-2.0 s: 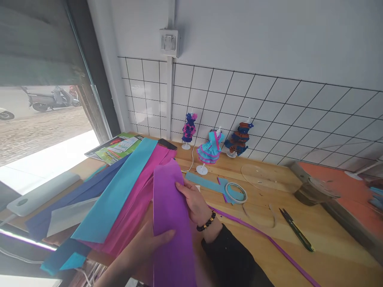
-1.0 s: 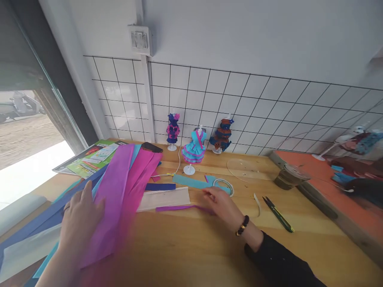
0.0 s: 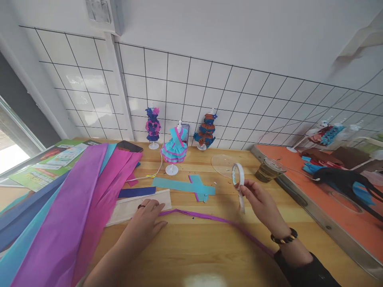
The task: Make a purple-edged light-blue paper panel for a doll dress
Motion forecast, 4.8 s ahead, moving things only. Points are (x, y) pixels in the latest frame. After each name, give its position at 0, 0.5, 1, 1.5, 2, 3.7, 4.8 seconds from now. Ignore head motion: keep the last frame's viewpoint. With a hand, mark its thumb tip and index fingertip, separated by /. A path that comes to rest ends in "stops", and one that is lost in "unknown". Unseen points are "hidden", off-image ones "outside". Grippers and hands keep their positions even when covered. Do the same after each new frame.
white double-sided tape roll: (238, 176) (211, 182) (189, 191) (212, 204) (224, 256) (227, 262) (227, 262)
long light-blue paper strip: (183, 187) (183, 187) (183, 187) (183, 187) (183, 187) (188, 234) (145, 242)
small purple-edged light-blue paper panel: (198, 188) (198, 188) (198, 188) (198, 188) (198, 188) (198, 188) (183, 183)
left hand: (163, 219)/(167, 206) (162, 210)/(172, 203) (156, 201)/(170, 219) (177, 237)/(176, 244) (179, 255)/(177, 262) (189, 264)/(191, 271) (140, 225)/(140, 230)
right hand: (243, 187)/(238, 186) (220, 190)/(211, 192) (192, 199)/(188, 199) (205, 220)/(204, 216) (217, 252)/(217, 263) (196, 218)/(192, 225) (193, 181)/(192, 179)

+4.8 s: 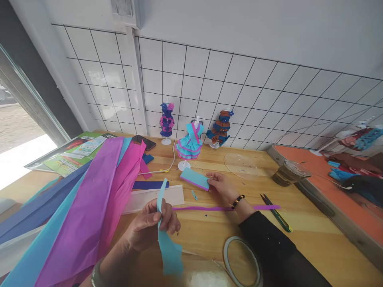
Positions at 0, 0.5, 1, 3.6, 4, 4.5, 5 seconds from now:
white double-sided tape roll: (242, 262) (242, 262) (242, 262) (242, 262) (254, 260) (289, 251) (289, 251)
long light-blue paper strip: (165, 233) (165, 232) (167, 232) (161, 227) (160, 225) (162, 204) (172, 215)
small purple-edged light-blue paper panel: (195, 179) (191, 184) (187, 185) stops
left hand: (161, 216)/(160, 221) (162, 212)/(160, 218) (164, 214)/(164, 219) (169, 198)/(169, 204) (157, 191)/(158, 189) (161, 192)/(160, 190) (176, 208)/(176, 201)
right hand: (206, 178)/(205, 176) (201, 183)/(198, 178) (198, 183)/(193, 178) unknown

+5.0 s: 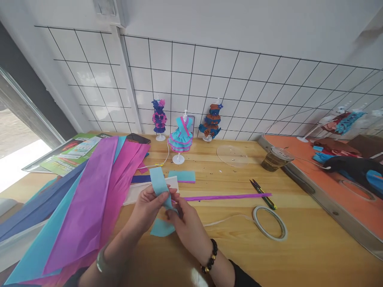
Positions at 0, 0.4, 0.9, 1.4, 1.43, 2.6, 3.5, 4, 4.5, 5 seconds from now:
white double-sided tape roll: (270, 223) (270, 223) (270, 223) (270, 223) (270, 223) (250, 233) (249, 235) (247, 235) (259, 236) (251, 238)
long light-blue paper strip: (166, 201) (186, 201) (196, 213) (195, 209) stops
left hand: (168, 193)/(168, 187) (164, 186)/(163, 185) (166, 210)/(166, 204) (163, 211)/(167, 198) (164, 211)/(168, 199) (202, 249)/(207, 254) (221, 238)/(227, 242) (219, 231)/(224, 236) (213, 240)/(211, 244) (228, 243)/(226, 260)
right hand: (169, 209)/(167, 198) (215, 210)/(213, 214) (230, 207)/(233, 216) (244, 219)/(237, 211) (244, 220)/(236, 213) (244, 256)/(238, 240) (240, 248)/(235, 241) (247, 255)/(239, 247) (259, 269)/(248, 260) (253, 276)/(241, 273)

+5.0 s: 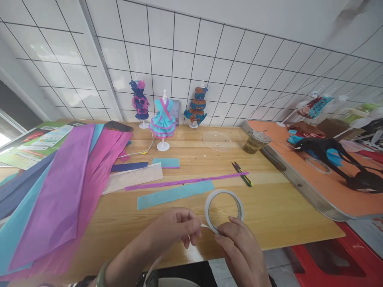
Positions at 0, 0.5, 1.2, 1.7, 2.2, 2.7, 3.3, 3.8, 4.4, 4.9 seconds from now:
white double-sided tape roll: (224, 211) (220, 210) (213, 211) (213, 211) (212, 212) (214, 212) (218, 214) (214, 205) (208, 204) (207, 205)
left hand: (202, 219)/(201, 233) (196, 229)/(190, 226) (195, 229)/(193, 232) (194, 221)/(190, 235) (190, 233)/(191, 237) (192, 219)/(191, 227) (180, 220)/(181, 227) (181, 240)/(181, 248) (183, 228)/(180, 237) (183, 227)/(180, 231)
right hand: (225, 243)/(215, 242) (222, 242)/(212, 238) (220, 248)/(205, 239) (221, 249)/(205, 239) (219, 247)/(204, 238) (217, 244)/(206, 239) (217, 245)/(207, 243) (216, 235)/(208, 233) (208, 221)/(204, 215) (245, 179)/(244, 174)

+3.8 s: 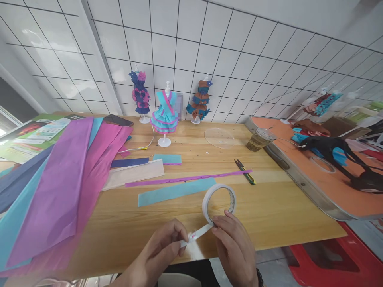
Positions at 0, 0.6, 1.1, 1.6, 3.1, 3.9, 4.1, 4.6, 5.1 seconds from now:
white double-sided tape roll: (218, 204) (211, 203) stops
black and yellow thread snips: (245, 172) (245, 172) (245, 172) (245, 172) (245, 172) (245, 172) (245, 170) (276, 178) (214, 223)
left hand: (184, 240)/(184, 248) (185, 227)/(182, 235) (186, 226)/(183, 230) (186, 227)/(187, 226) (201, 236)/(198, 224) (197, 215)/(196, 222) (195, 214)/(197, 220) (194, 228)/(196, 217) (197, 230)/(196, 217)
right hand: (219, 234)/(211, 232) (210, 219)/(207, 213) (248, 177)/(247, 172) (194, 229)/(191, 227) (205, 220)/(197, 223) (246, 182)/(247, 175) (249, 177)/(253, 170) (273, 188)/(272, 180) (222, 225)/(222, 240)

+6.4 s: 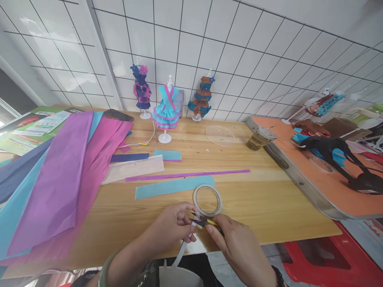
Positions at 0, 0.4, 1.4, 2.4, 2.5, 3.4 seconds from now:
black and yellow thread snips: (205, 222) (220, 218) (254, 207) stops
small scrap of white tape: hidden (196, 208) (196, 208) (189, 163) (184, 157) hidden
left hand: (198, 230)/(199, 215) (195, 229)/(196, 209) (192, 231)/(196, 208) (193, 230)/(196, 214) (194, 230)/(197, 214) (161, 213)/(168, 210)
right hand: (208, 224)/(211, 227) (227, 220)/(229, 225) (200, 211)/(202, 206) (192, 167)/(190, 162) (188, 164)/(186, 158) (181, 212)/(166, 199)

